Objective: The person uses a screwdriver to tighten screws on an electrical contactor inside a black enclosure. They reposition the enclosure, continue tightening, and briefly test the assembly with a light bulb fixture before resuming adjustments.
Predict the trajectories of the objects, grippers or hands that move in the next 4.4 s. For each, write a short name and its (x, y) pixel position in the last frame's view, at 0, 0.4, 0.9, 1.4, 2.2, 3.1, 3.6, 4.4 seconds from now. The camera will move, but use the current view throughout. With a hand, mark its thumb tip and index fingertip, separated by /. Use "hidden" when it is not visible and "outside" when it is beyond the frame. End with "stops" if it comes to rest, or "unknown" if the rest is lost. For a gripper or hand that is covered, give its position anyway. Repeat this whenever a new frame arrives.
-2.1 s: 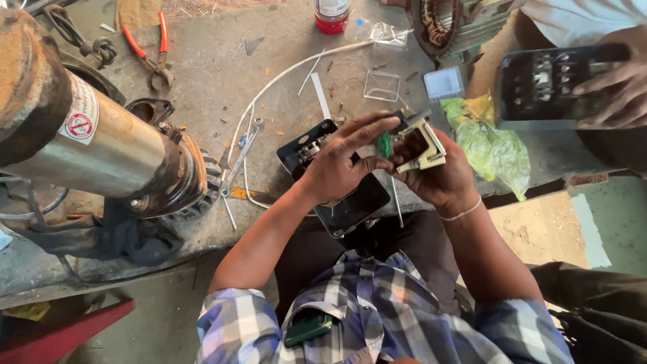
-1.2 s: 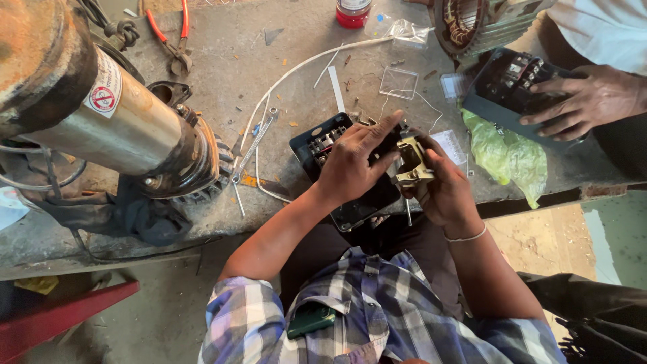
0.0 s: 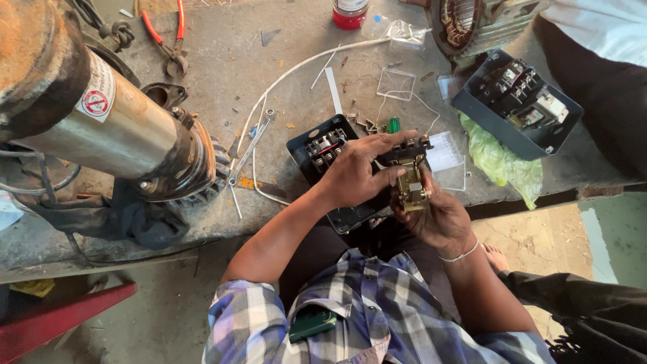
contactor assembly with brass frame: (408, 172) (407, 182) (385, 180) (347, 177) (342, 178) (353, 182) stops
green-handled screwdriver: (394, 129) (394, 129) (394, 129) (394, 129) (394, 129) (397, 154) (451, 111) (354, 127)
left hand: (404, 172)/(413, 130) (401, 180)/(412, 144) (378, 176)/(379, 148) (311, 173)/(317, 140) (287, 154)/(290, 139) (366, 204)/(349, 162) (363, 212)/(349, 167) (354, 172)/(355, 165)
right hand: (432, 189)/(407, 164) (429, 196)/(416, 166) (413, 183)/(405, 145) (372, 196)/(377, 149) (343, 187)/(342, 162) (389, 146)/(397, 113) (448, 114)/(493, 46) (359, 140)/(379, 88)

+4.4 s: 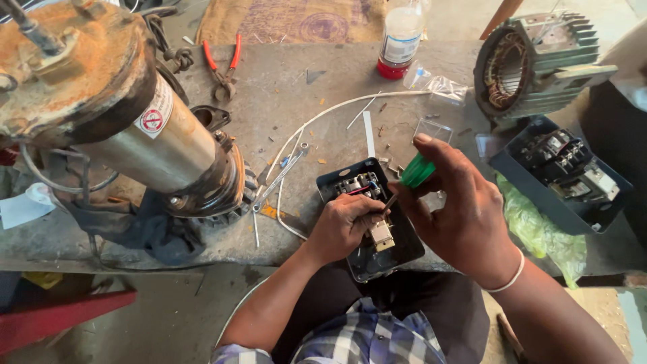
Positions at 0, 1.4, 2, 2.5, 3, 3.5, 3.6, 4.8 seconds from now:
green-handled screwdriver: (406, 183) (412, 194) (419, 184) (422, 180) (410, 181) (412, 179) (413, 179) hidden
left hand: (381, 217)/(383, 210) (379, 221)/(381, 207) (391, 223)/(391, 202) (383, 213)/(395, 197) (379, 209)/(386, 202) (377, 213)/(385, 205) (379, 214)/(384, 206) (377, 221)/(382, 215)
right hand: (395, 189)/(425, 142) (400, 205)/(397, 163) (392, 196)/(382, 149) (391, 198)/(372, 146) (395, 203)/(376, 151) (399, 202)/(389, 148) (399, 201)/(388, 149) (405, 188)/(401, 213)

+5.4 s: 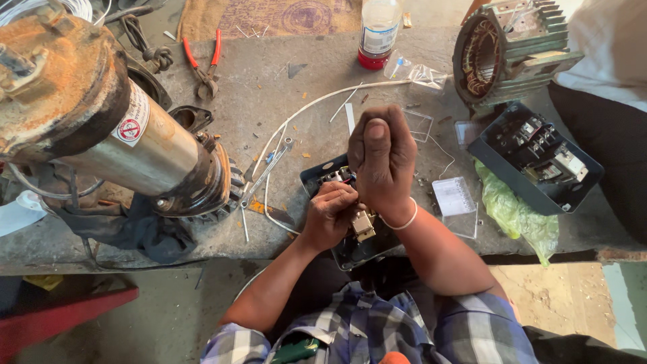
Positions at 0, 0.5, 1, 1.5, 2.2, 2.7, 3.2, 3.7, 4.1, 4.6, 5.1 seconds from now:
contactor assembly with brass frame: (361, 223) (362, 230) (364, 234) (329, 226) (262, 210) stops
black enclosure box: (352, 212) (352, 212) (352, 212) (352, 212) (352, 212) (352, 212) (352, 212) (351, 209) (263, 193) (215, 194) (222, 192)
green-handled screwdriver: hidden hidden hidden hidden (522, 293) (493, 268) (482, 253) (385, 212) (365, 204) (338, 194) (308, 183)
left hand: (360, 206)/(359, 198) (353, 206)/(358, 206) (349, 211)/(352, 213) (354, 208)/(356, 207) outside/(151, 348) (159, 348)/(156, 327) (290, 227)/(280, 206) (319, 217)/(292, 182) (247, 229)/(193, 202) (212, 230)/(149, 216) (200, 235)/(158, 219)
right hand: (376, 124)/(360, 139) (348, 146)/(338, 155) (317, 178)/(319, 185) (345, 170)/(339, 167) (525, 249)/(525, 249) (493, 225)/(491, 224) (465, 228)/(465, 218) (379, 217)/(374, 199) (317, 205)/(303, 170) (270, 188)/(255, 166) (306, 185)/(293, 157)

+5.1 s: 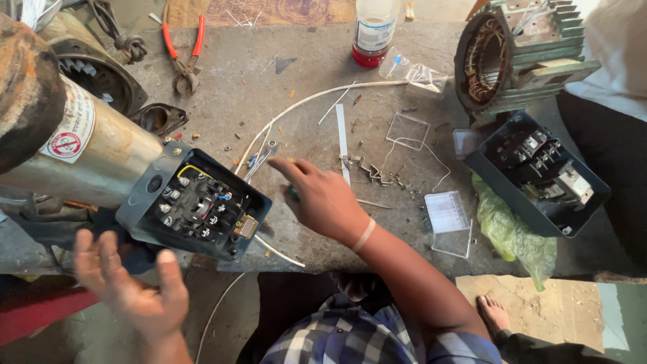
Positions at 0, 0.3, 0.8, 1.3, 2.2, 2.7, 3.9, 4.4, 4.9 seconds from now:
black enclosure box: (194, 202) (197, 203) (196, 204) (196, 205) (305, 198) (316, 209) stops
green-handled screwdriver: (291, 192) (327, 205) (375, 223) (377, 212) (388, 201) (387, 198) (388, 205) stops
dark cloth: (56, 238) (56, 238) (56, 238) (56, 238) (56, 238) (56, 238) (56, 238) (79, 235) (139, 173)
left hand: (169, 250)/(118, 234) (161, 224)/(164, 202) (114, 242)/(116, 234) (194, 243)/(149, 220) (277, 190)/(261, 166) (185, 230)/(165, 231) (179, 235)/(181, 204) (87, 253)/(93, 238) (83, 174)/(73, 143)
right hand: (288, 194)/(276, 164) (336, 267)/(309, 235) (395, 237)/(407, 227) (394, 231)/(406, 208) (401, 228)/(404, 211) (402, 230)/(403, 211) (403, 230)/(402, 217) stops

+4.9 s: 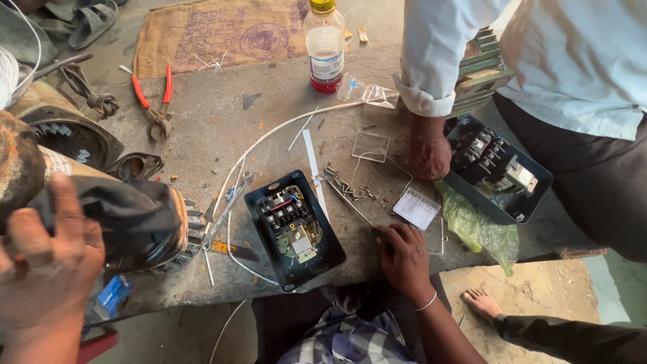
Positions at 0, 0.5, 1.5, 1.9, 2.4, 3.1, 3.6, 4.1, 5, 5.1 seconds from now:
black enclosure box: (294, 231) (294, 231) (256, 209) (236, 208) stops
green-handled screwdriver: (364, 217) (362, 216) (487, 255) (480, 247) (489, 247) (482, 256) (480, 255) (500, 263) (371, 235) (371, 234)
black enclosure box: (492, 170) (492, 170) (492, 170) (492, 170) (361, 235) (364, 242) (362, 234) (341, 239) stops
dark cloth: (119, 222) (110, 249) (119, 303) stops
left hand: (66, 231)/(54, 203) (77, 269)/(79, 246) (265, 266)/(274, 253) (335, 271)/(336, 251) (379, 300)/(369, 284) (369, 208)/(373, 190) (384, 274)/(380, 232) (338, 279)/(350, 250) (358, 245)/(354, 235) (359, 245)/(353, 236)
right hand: (380, 240)/(377, 227) (376, 239)/(375, 227) (461, 279)/(472, 258) (466, 279)/(483, 263) (472, 281)/(489, 265) (469, 283)/(484, 268) (475, 277)/(492, 275) (516, 278)/(550, 284) (369, 245)/(363, 207) (368, 245)/(359, 208)

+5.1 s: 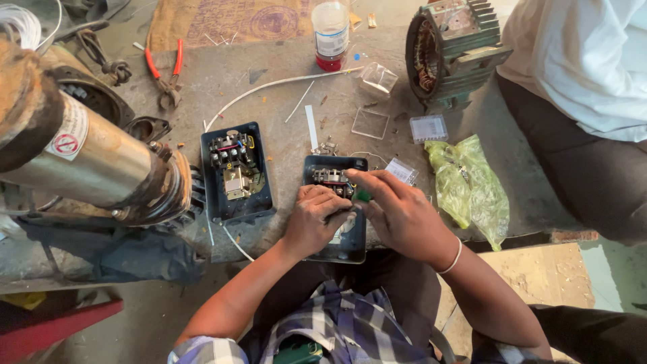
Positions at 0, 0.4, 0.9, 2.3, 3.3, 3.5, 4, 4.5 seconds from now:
green-handled screwdriver: (362, 197) (358, 202) (357, 204) (356, 203) (359, 206) (351, 209) (344, 208) hidden
left hand: (353, 215)/(347, 207) (354, 213)/(348, 208) (355, 214)/(346, 208) (349, 215)/(342, 209) (346, 213)/(344, 206) (346, 213)/(343, 206) (341, 241)/(334, 194) (326, 246)/(322, 193)
right hand: (359, 208)/(351, 170) (364, 220)/(346, 176) (364, 218)/(343, 178) (360, 217)/(339, 180) (365, 218)/(345, 186) (364, 225)/(342, 195) (349, 222)/(329, 188) (338, 219)/(318, 187)

